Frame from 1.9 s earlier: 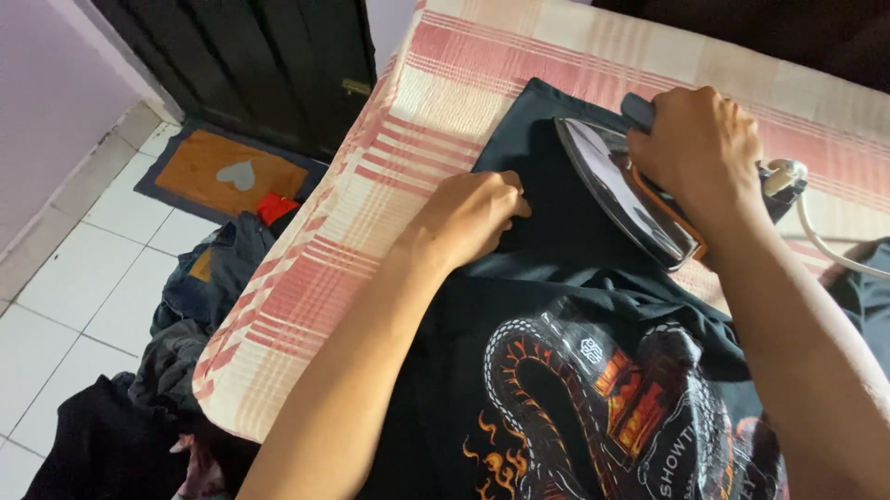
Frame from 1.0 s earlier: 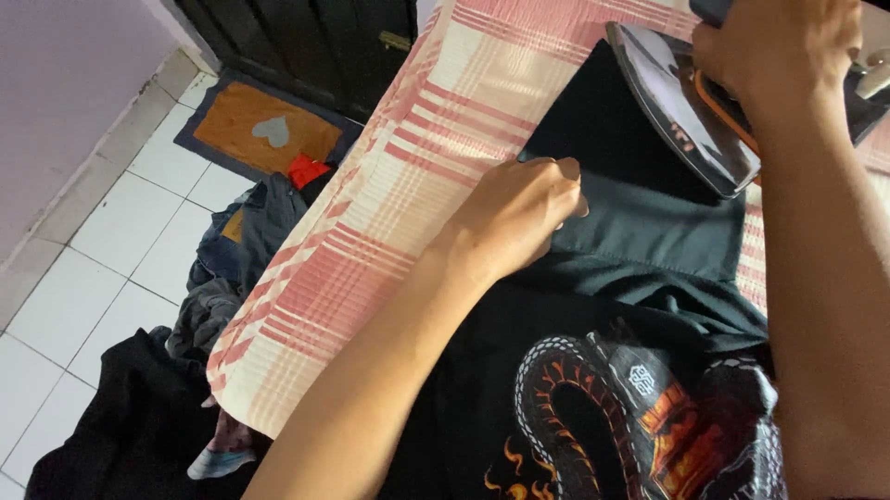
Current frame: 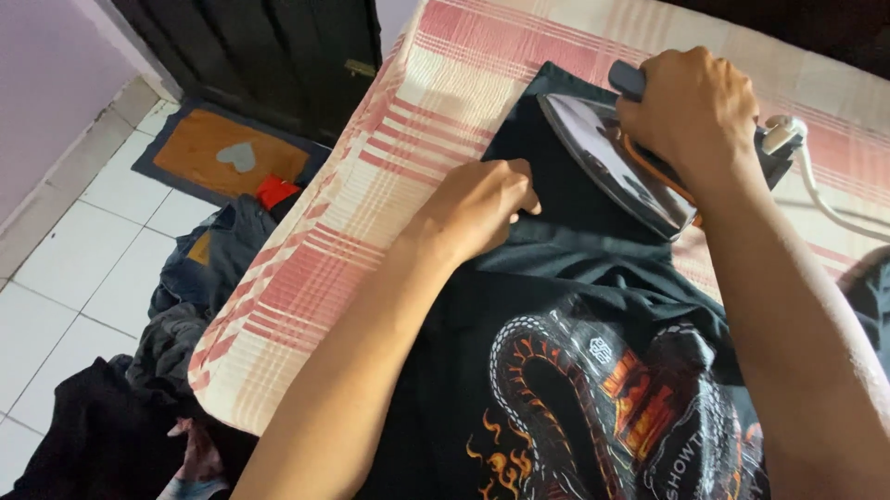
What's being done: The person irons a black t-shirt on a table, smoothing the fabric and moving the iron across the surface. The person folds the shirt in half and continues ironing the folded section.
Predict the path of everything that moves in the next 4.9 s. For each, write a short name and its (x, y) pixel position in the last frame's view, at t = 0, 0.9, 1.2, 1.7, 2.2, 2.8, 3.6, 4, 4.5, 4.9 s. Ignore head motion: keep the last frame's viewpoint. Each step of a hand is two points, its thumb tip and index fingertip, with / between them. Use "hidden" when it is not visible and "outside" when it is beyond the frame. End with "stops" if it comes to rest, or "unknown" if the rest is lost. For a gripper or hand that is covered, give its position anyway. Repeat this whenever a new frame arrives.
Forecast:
clothes iron with grey handle: (642, 164) (638, 137) (641, 179) (636, 155) (635, 114) (646, 172) (627, 124) (634, 127) (629, 214) (591, 207)
left hand: (501, 207)/(531, 211) (505, 211)/(530, 210) (511, 198)/(509, 225) (504, 203)/(502, 222) (505, 206)/(500, 209) (482, 204)/(505, 217) (475, 205)/(500, 209) (478, 189)/(498, 196) (421, 148)/(438, 157) (414, 160)/(409, 126)
right hand: (629, 103)/(654, 99) (624, 79)/(649, 68) (632, 122)/(653, 125) (631, 88)/(649, 87) (626, 56)/(651, 13) (638, 114)/(656, 115) (625, 62)/(647, 31) (625, 69)/(645, 45) (607, 170)/(641, 180) (574, 174)/(608, 170)

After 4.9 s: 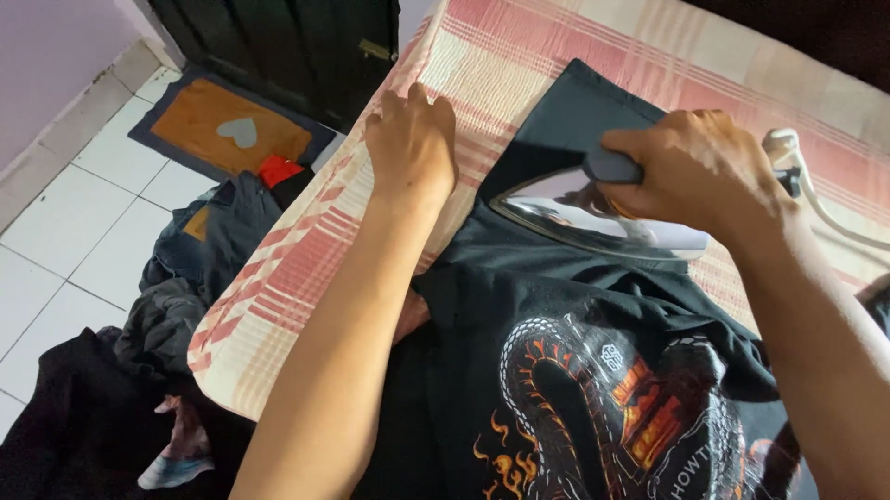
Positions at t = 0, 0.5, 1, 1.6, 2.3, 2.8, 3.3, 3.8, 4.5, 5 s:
clothes iron with grey handle: (615, 212) (595, 203) (653, 234) (568, 183) (635, 228) (635, 175) (642, 114) (664, 154) (657, 141) (667, 151)
left hand: (434, 150)/(432, 114) (437, 145)/(444, 128) (426, 141)/(438, 123) (418, 133)/(430, 118) (404, 143)/(433, 127) (411, 138)/(420, 103) (559, 170)/(533, 102) (560, 222)/(554, 158) (519, 186)/(501, 128) (524, 193)/(551, 137)
right hand: (601, 177)/(636, 176) (573, 176)/(584, 154) (640, 201)/(671, 196) (552, 132)/(579, 134) (630, 192)/(657, 192) (627, 132)/(643, 126) (642, 56)/(671, 30) (654, 98)/(675, 91) (670, 77)/(697, 79) (677, 87)/(704, 81)

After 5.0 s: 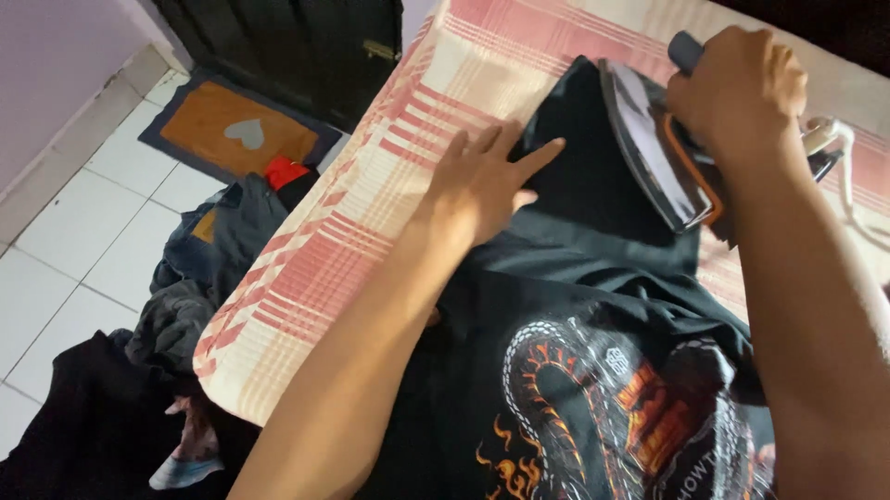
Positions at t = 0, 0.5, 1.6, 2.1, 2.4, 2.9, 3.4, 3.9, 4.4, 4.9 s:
clothes iron with grey handle: (679, 150) (699, 195) (698, 191) (689, 176) (679, 137) (683, 176) (666, 166) (658, 125) (653, 225) (612, 218)
left hand: (532, 195)/(559, 138) (527, 201)/(539, 153) (526, 199)/(540, 152) (490, 177)/(494, 129) (484, 176)/(493, 129) (470, 178)/(496, 137) (477, 181)/(491, 133) (462, 173)/(488, 119) (438, 162)/(470, 113) (432, 157)/(462, 103)
right hand: (689, 84)/(717, 77) (722, 131)/(736, 142) (722, 131)/(742, 139) (703, 115)/(724, 118) (691, 71)/(719, 66) (675, 114)/(697, 111) (665, 104)/(689, 101) (660, 61)/(688, 44) (651, 187)/(670, 192) (615, 176)/(636, 186)

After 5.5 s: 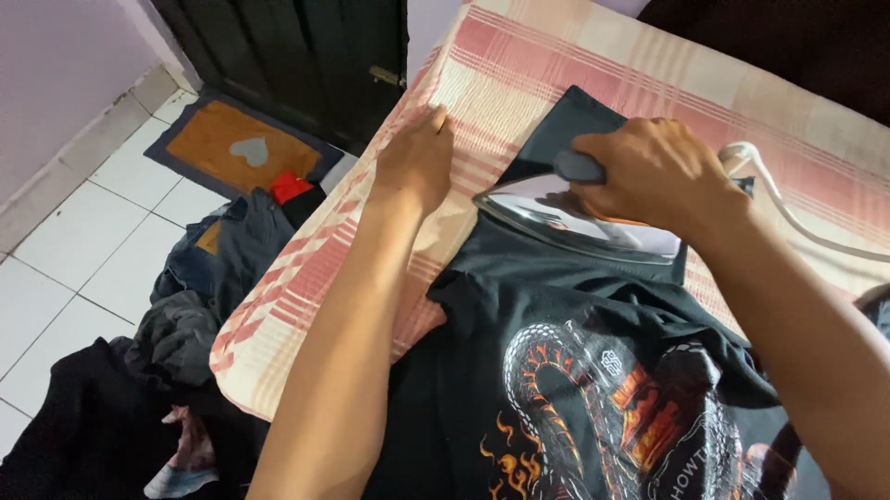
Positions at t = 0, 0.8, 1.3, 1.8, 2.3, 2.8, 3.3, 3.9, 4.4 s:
clothes iron with grey handle: (590, 214) (612, 227) (604, 157) (624, 125) (658, 201) (661, 203) (657, 141) (669, 177) (669, 152)
left hand: (432, 160)/(448, 123) (429, 155)/(445, 107) (441, 142)/(448, 112) (434, 148)/(447, 112) (430, 162)/(445, 110) (462, 174)/(492, 163) (514, 200)/(537, 141) (513, 199)/(524, 159) (548, 231)/(562, 189)
right hand: (577, 191)/(581, 167) (614, 189)/(627, 197) (586, 114)/(608, 101) (620, 76)/(643, 46) (637, 152)/(656, 160) (654, 147)/(670, 154) (651, 85)/(677, 75) (667, 121)/(690, 124) (670, 95)/(694, 95)

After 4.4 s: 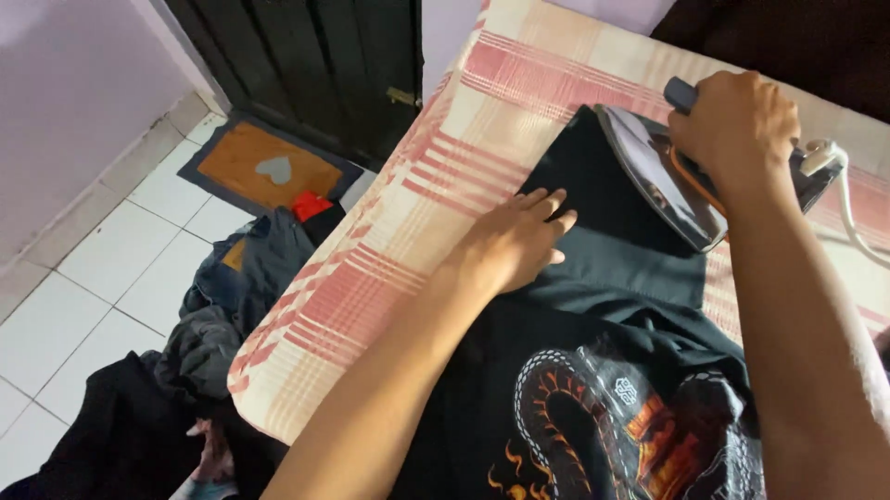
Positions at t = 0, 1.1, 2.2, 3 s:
clothes iron with grey handle: (684, 175) (692, 217) (683, 181) (668, 168)
left hand: (559, 256)/(573, 213) (539, 252)/(568, 226) (536, 249)/(567, 229) (549, 219)/(559, 260)
right hand: (683, 118)/(708, 118) (689, 164)/(703, 163) (680, 128)/(699, 130) (668, 112)/(684, 107)

